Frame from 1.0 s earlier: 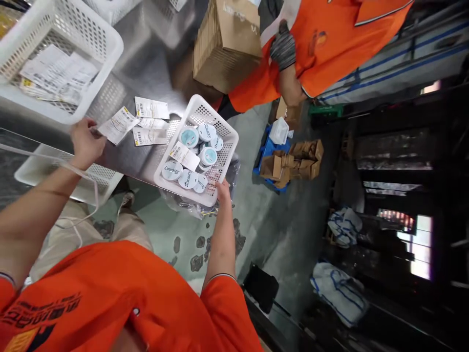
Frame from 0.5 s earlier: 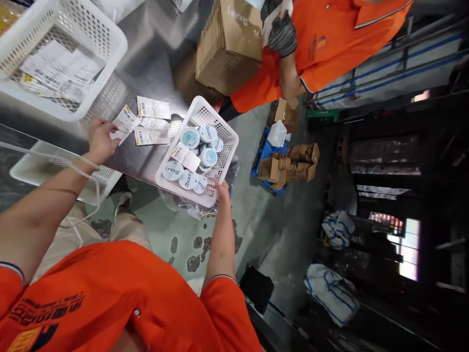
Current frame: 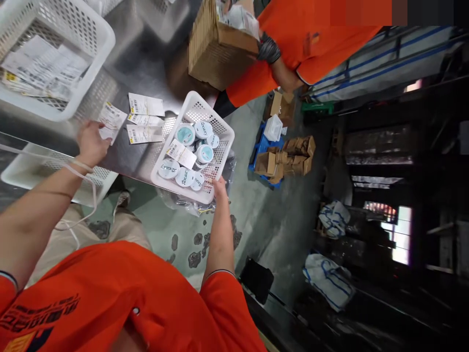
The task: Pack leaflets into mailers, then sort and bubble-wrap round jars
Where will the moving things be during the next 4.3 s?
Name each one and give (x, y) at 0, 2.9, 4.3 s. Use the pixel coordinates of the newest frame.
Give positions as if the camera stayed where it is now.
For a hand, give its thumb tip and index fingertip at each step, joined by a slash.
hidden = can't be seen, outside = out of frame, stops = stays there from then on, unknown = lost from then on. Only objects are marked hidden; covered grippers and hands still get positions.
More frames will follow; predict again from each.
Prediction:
white printed label slip: (111, 121) (77, 149) hidden
left hand: (124, 128)/(107, 131) (75, 157)/(65, 154) unknown

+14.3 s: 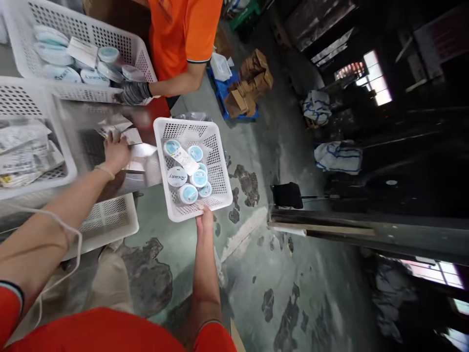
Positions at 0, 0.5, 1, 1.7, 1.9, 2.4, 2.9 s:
white perforated plastic basket: (193, 167) (180, 157) (169, 147) (159, 147) stops
white barcode label slip: (114, 125) (114, 125) (102, 144) (31, 190) (16, 182) outside outside
left hand: (129, 148)/(127, 140) (110, 154)/(109, 157) (106, 149)/(104, 137) (4, 172)/(10, 156) outside outside outside
right hand: (200, 206)/(204, 198) (193, 191)/(194, 184) (185, 178)/(186, 177) (47, 195)/(64, 194) (32, 190)/(46, 188) (9, 190)/(23, 186) (122, 181)/(126, 168)

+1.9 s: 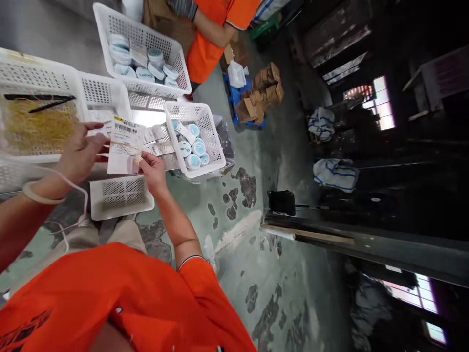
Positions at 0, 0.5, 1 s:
white barcode label slip: (125, 146) (108, 143) (100, 142)
left hand: (113, 138)/(103, 126) (102, 156)/(92, 130) (99, 155)/(76, 132)
right hand: (130, 152)/(131, 154) (113, 151)/(114, 150) (158, 161)/(161, 151)

